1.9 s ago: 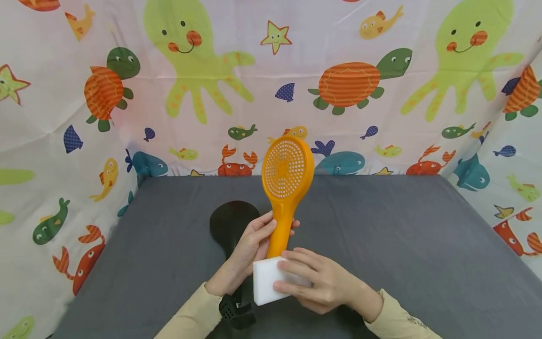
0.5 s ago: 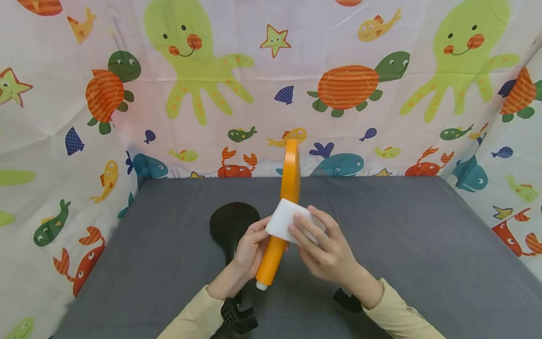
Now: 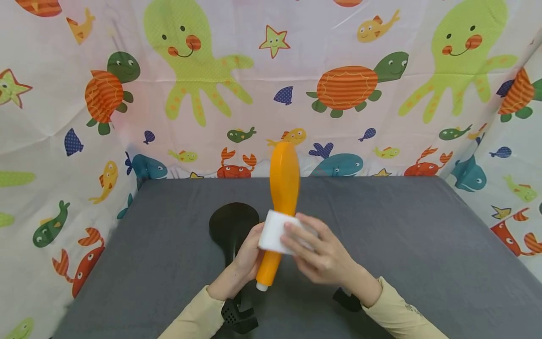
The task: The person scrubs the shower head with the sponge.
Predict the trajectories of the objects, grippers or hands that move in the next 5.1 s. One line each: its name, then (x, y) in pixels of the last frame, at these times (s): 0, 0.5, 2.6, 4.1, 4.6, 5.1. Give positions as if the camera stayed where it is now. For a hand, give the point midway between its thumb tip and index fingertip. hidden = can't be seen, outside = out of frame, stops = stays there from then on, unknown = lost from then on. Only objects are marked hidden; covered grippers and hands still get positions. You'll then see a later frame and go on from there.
orange shower head: (284, 204) (283, 207) (277, 189) (280, 206) (281, 208) (284, 199)
white sponge: (280, 234) (276, 243) (281, 214) hidden (270, 245) (280, 227)
right hand: (290, 248) (287, 250) (286, 237) unknown

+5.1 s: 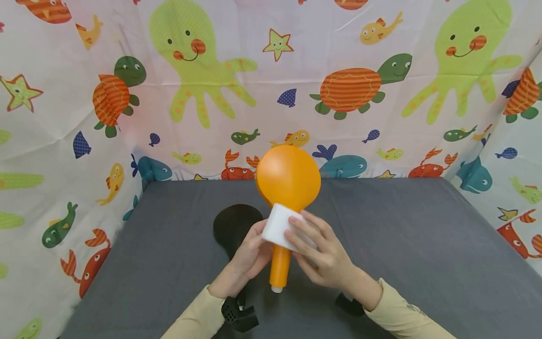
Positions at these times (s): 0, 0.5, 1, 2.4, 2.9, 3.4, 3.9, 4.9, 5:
orange shower head: (288, 200) (291, 198) (294, 196) (285, 209) (284, 207) (289, 196) (281, 203) (274, 204) (279, 207)
white sponge: (285, 228) (284, 224) (291, 222) (279, 246) (281, 237) (285, 222) (281, 233) (290, 249) (296, 231)
left hand: (285, 224) (287, 223) (290, 225) (284, 218) (283, 215) (283, 218) (279, 213) stops
right hand: (288, 255) (291, 246) (300, 239) (291, 254) (290, 254) (288, 251) (288, 252) (296, 251) (298, 241)

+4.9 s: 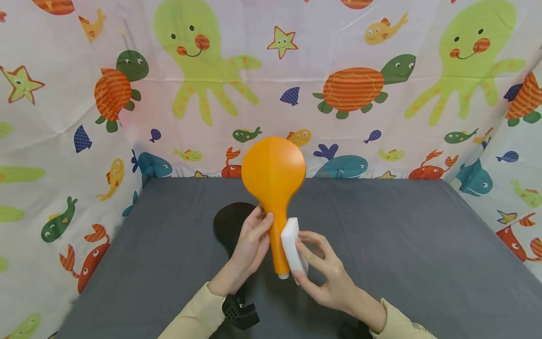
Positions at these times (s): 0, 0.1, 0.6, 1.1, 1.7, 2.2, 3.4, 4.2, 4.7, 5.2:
orange shower head: (276, 202) (282, 207) (288, 215) (306, 232) (308, 242) (309, 244) (298, 255) stops
black shower head: (231, 237) (231, 237) (231, 237) (231, 237) (231, 237) (231, 237) (238, 245) (272, 211) (268, 232) (269, 232)
white sponge: (292, 248) (298, 230) (300, 272) (330, 259) (334, 266) (334, 266) (330, 262) (258, 233) (278, 193) (293, 174)
left hand: (280, 208) (284, 210) (287, 215) (297, 230) (302, 241) (298, 245) (242, 252) (265, 244) stops
right hand: (297, 250) (300, 240) (304, 283) (328, 260) (328, 266) (327, 266) (324, 266) (269, 248) (281, 208) (288, 191)

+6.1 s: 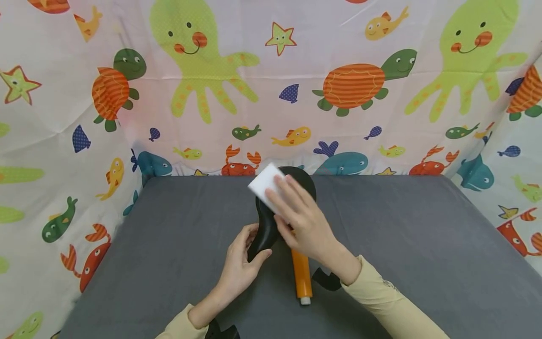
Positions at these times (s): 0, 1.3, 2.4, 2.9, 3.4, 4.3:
black shower head: (267, 224) (267, 218) (265, 216) (264, 216) (263, 218) (265, 239)
white sponge: (268, 187) (279, 191) (293, 191) (291, 192) (288, 195) hidden
right hand: (282, 195) (287, 207) (295, 208) (295, 210) (293, 212) unknown

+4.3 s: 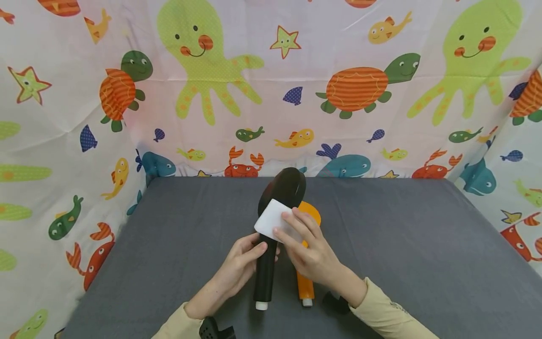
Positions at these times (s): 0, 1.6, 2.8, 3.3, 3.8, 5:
black shower head: (268, 240) (270, 234) (271, 220) (270, 220) (272, 224) (280, 232)
white sponge: hidden hidden (320, 190) (325, 200) (330, 196) (325, 185)

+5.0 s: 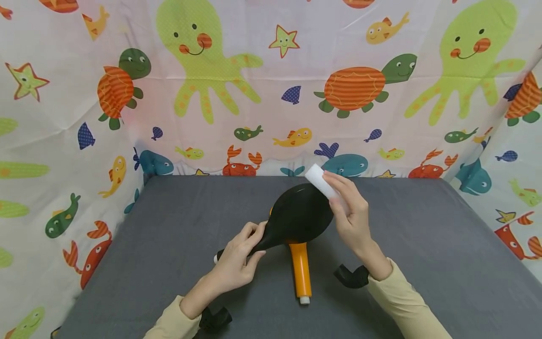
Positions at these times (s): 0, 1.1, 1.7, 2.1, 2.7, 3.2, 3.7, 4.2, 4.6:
black shower head: (278, 231) (271, 225) (268, 224) (268, 224) (261, 228) (262, 226) (270, 222) (267, 213) (255, 222)
white sponge: (323, 184) (304, 184) (287, 193) (281, 194) (265, 206) (269, 202) (294, 184) (317, 177) (274, 202)
left hand: (269, 235) (264, 230) (261, 229) (261, 229) (257, 227) (258, 227) (261, 228) (259, 224) (261, 229)
right hand: (331, 187) (314, 189) (294, 202) (289, 205) (271, 218) (275, 213) (299, 192) (321, 182) (284, 214)

